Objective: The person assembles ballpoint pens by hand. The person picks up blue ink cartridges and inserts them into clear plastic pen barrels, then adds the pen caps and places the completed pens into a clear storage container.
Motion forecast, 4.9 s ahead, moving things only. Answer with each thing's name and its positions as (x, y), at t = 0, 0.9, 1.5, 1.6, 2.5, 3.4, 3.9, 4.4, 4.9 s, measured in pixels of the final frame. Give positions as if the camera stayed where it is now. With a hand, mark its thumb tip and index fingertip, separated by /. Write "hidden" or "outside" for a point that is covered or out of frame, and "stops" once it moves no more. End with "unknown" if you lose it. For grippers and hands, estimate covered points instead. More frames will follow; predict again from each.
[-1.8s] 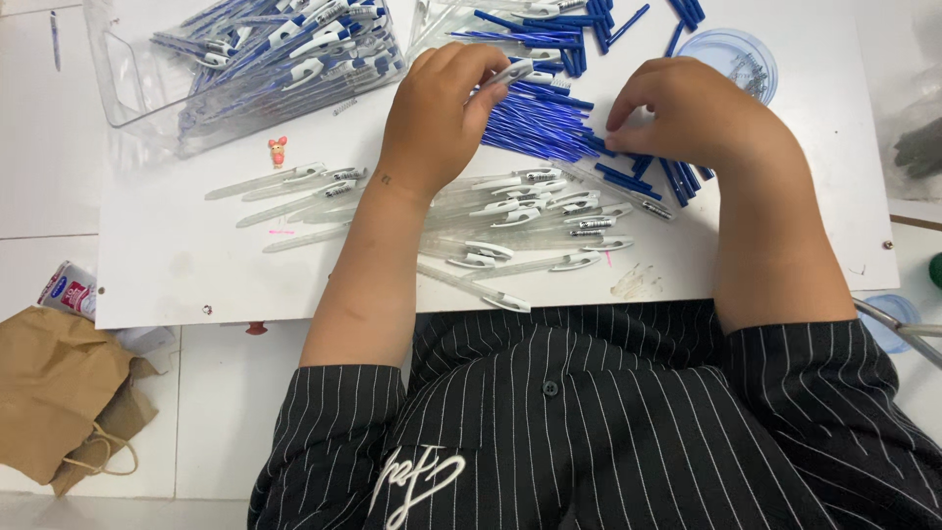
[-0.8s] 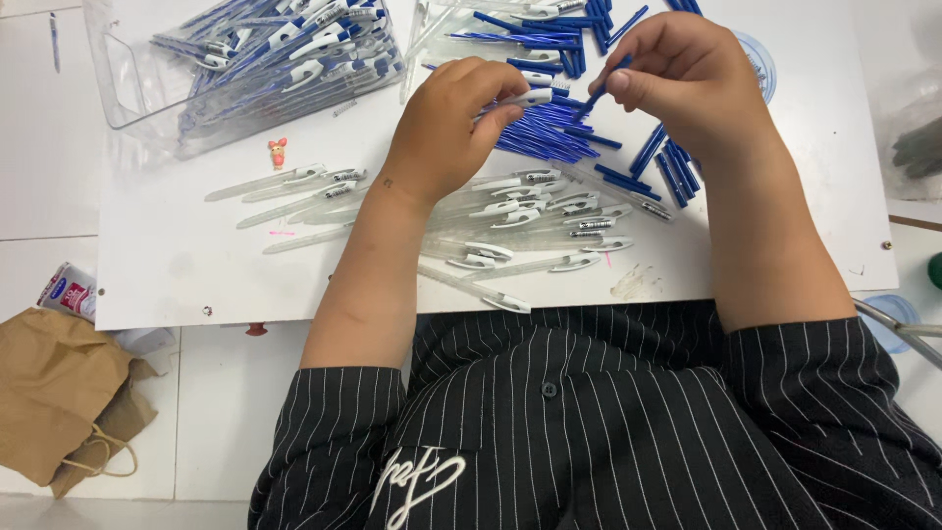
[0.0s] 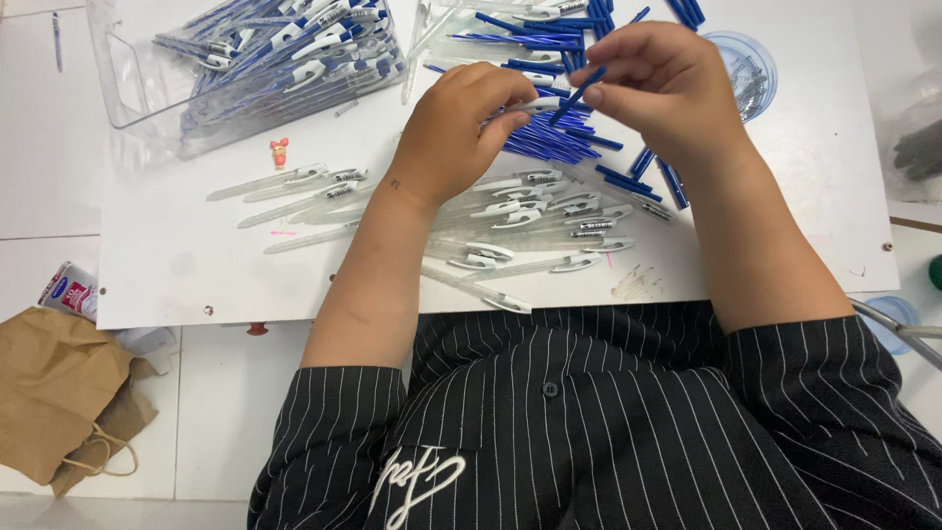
clear pen barrel with white clip: (524, 106) (540, 113) (531, 94) (529, 96) (412, 2) hidden hidden hidden hidden
clear pen barrel with white clip: (506, 180) (506, 180) (506, 180) (506, 180) (506, 180) (510, 179) (512, 163) (512, 162) (522, 128)
left hand: (522, 114)/(530, 105) (534, 120)/(544, 109) (525, 102)/(534, 86) (524, 110)/(544, 66) (379, 50)/outside (508, 173)/(498, 171) (508, 176)/(500, 163) (505, 172)/(497, 166) (508, 137)/(504, 135)
right hand: (584, 96)/(590, 57) (565, 106)/(577, 110) (587, 74)/(592, 78) (597, 74)/(601, 74) (668, 13)/(663, 12) (694, 17)/(693, 25) (746, 67)/(754, 70) (733, 76)/(721, 72) (712, 49)/(703, 49)

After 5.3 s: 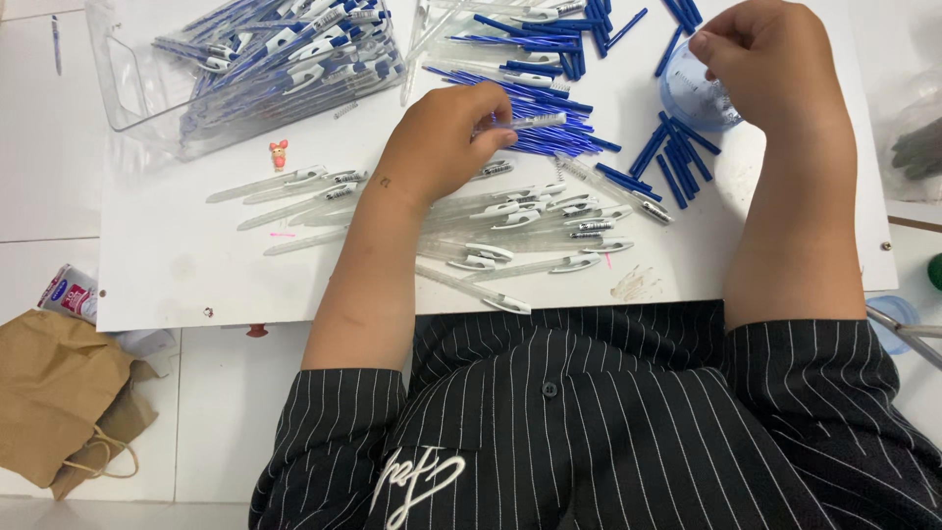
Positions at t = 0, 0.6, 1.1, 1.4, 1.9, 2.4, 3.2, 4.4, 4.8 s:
clear pen barrel with white clip: (523, 125) (536, 109) (533, 110) (496, 32) (496, 56) (501, 70) (502, 73) (520, 75) (490, 22)
thin blue ink cartridge: hidden hidden hidden hidden (580, 89) (603, 45) (591, 63) (589, 51) hidden
left hand: (509, 133)/(502, 132) (525, 123)/(514, 124) (528, 124)/(517, 121) (492, 61)/(484, 59) (495, 75)/(476, 74) (492, 83)/(478, 82) (485, 92)/(473, 87) (511, 93)/(495, 88) (474, 52)/(481, 58)
right hand: (704, 43)/(695, 51) (586, 87)/(592, 85) (569, 103)/(577, 89) (562, 125)/(566, 105) (593, 81)/(592, 81) (660, 34)/(656, 43) (645, 48)/(644, 51) (636, 40)/(615, 24) (646, 42)/outside

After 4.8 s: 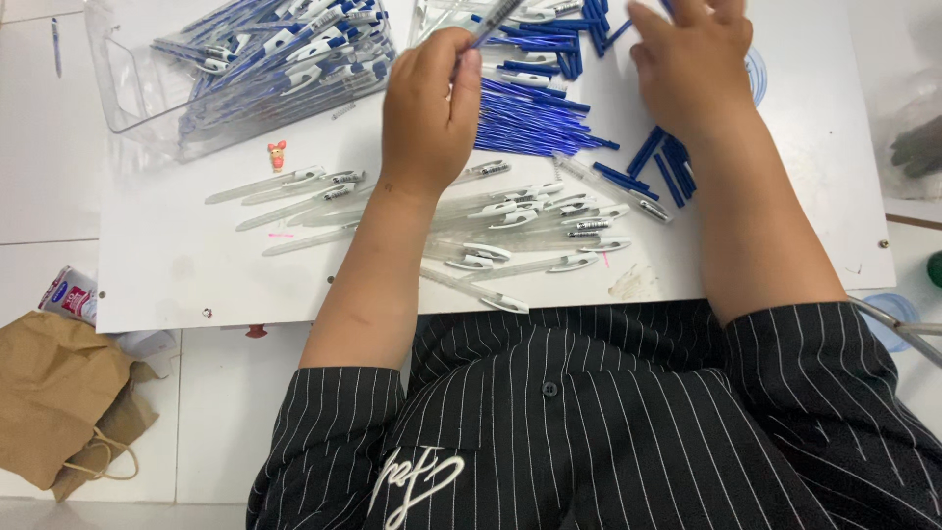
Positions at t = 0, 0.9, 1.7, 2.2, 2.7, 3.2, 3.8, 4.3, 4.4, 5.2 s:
clear pen barrel with white clip: (487, 25) (532, 83) (536, 95) (541, 102) (545, 106) (392, 8) hidden hidden hidden hidden
blue pen cap tube: (618, 31) (620, 47) (590, 81) hidden hidden hidden hidden hidden hidden hidden
clear pen barrel with white clip: (465, 175) (465, 175) (465, 175) (465, 175) (465, 175) (465, 175) (465, 175) (482, 159) (491, 151) (513, 134)
left hand: (472, 55)/(479, 61) (514, 102)/(517, 97) (517, 109)/(519, 103) (523, 115)/(525, 111) (526, 122)/(526, 114) (373, 23)/(384, 13) (462, 93)/(465, 104) (478, 167)/(478, 164) (487, 163)/(483, 156) (519, 146)/(512, 142)
right hand: (643, 44)/(630, 2) (645, 31)/(648, 16) (590, 68)/(585, 89) (593, 65)/(594, 119) (596, 54)/(596, 138) outside/(634, 41) outside/(679, 35) (716, 73)/(715, 69) (708, 78)/(708, 68) (583, 116)/(578, 118)

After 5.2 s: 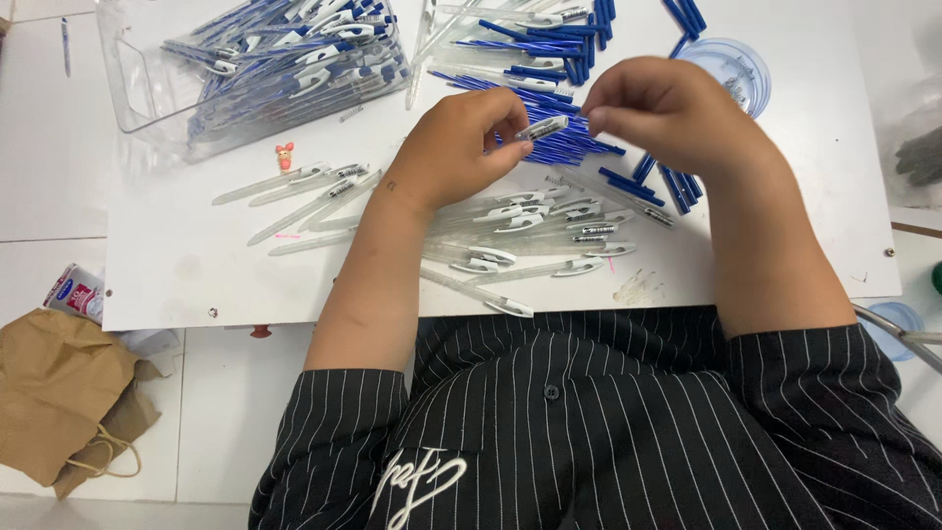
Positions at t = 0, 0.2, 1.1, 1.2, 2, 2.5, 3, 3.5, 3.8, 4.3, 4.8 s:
clear pen barrel with white clip: (530, 132) (533, 132) (516, 97) (516, 98) (497, 93) (520, 91) (508, 88) (508, 94) (512, 98) (532, 104) (530, 103)
thin blue ink cartridge: hidden hidden hidden hidden (593, 83) (570, 70) hidden hidden hidden hidden hidden
blue pen cap tube: hidden hidden hidden hidden hidden hidden hidden (586, 70) (576, 88) (579, 97) (577, 96)
left hand: (528, 146)/(521, 142) (526, 148)/(522, 140) (514, 113)/(508, 105) (512, 117)/(504, 109) (487, 104)/(486, 93) (516, 106)/(510, 98) (506, 99)/(502, 89) (501, 106)/(496, 98) (503, 111)/(499, 102) (520, 114)/(518, 108) (523, 115)/(520, 106)
right hand: (592, 117)/(587, 119) (581, 125)/(575, 126) (576, 135)/(581, 128) (577, 136)/(579, 136) (658, 79)/(643, 92) (597, 57)/(584, 29) (592, 78)/(591, 70) (614, 73)/(608, 66) (595, 85)/(595, 83) (585, 97)/(580, 97) (578, 101)/(582, 92)

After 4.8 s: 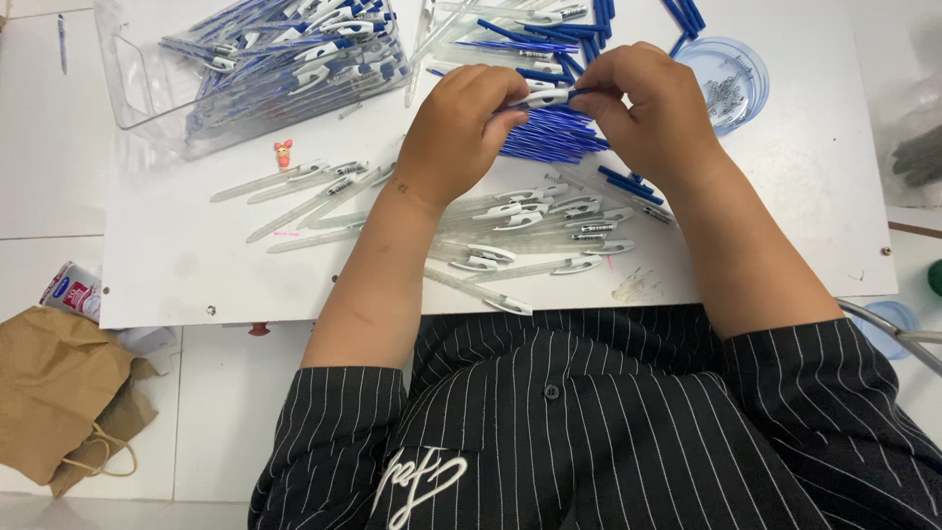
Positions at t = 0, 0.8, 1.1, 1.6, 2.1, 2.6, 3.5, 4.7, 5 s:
clear pen barrel with white clip: (530, 100) (545, 110) (550, 112) (418, 9) hidden hidden hidden hidden hidden
clear pen barrel with white clip: hidden hidden hidden (510, 197) (510, 197) (515, 185) (509, 133) (499, 117) (501, 118)
left hand: (523, 112)/(519, 103) (544, 129)/(541, 104) (549, 131)/(538, 117) (404, 31)/(404, 4) (400, 35)/(399, 13) (516, 200)/(509, 184) (519, 139)/(515, 141) (506, 124)/(506, 118) (508, 125)/(507, 120)
right hand: (577, 98)/(582, 89) (589, 69)/(587, 122) (593, 60)/(592, 137) (641, 19)/(627, 49) (686, 16)/(685, 36) (701, 28)/(709, 46) (711, 50)/(728, 58) (748, 48)/(744, 59) (691, 52)/(709, 53)

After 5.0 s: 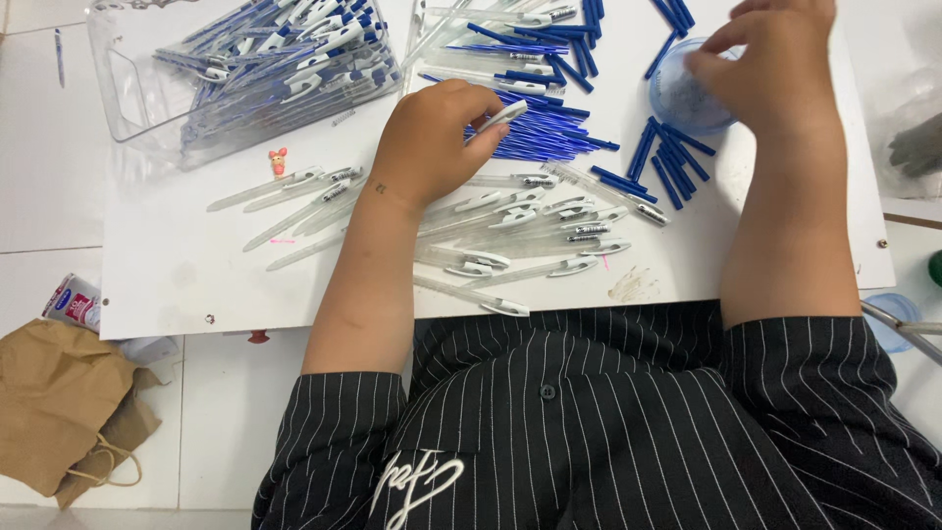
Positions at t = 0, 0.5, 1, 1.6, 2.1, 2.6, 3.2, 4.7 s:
clear pen barrel with white clip: (493, 121) (496, 126) (499, 122) (521, 114) (520, 121) (494, 86) (487, 85) (490, 100)
left hand: (500, 128)/(500, 123) (504, 132)/(502, 129) (505, 129)/(505, 122) (515, 125)/(523, 115) (527, 133)/(522, 127) (500, 94)/(490, 96) (482, 95)/(484, 87) (493, 109)/(486, 108)
right hand: (683, 50)/(700, 51) (664, 76)/(662, 73) (676, 69)/(676, 69) (566, 106)/(557, 107) (553, 101)/(547, 113) (562, 122)/(564, 120) (636, 58)/(624, 69) (637, 107)/(635, 107)

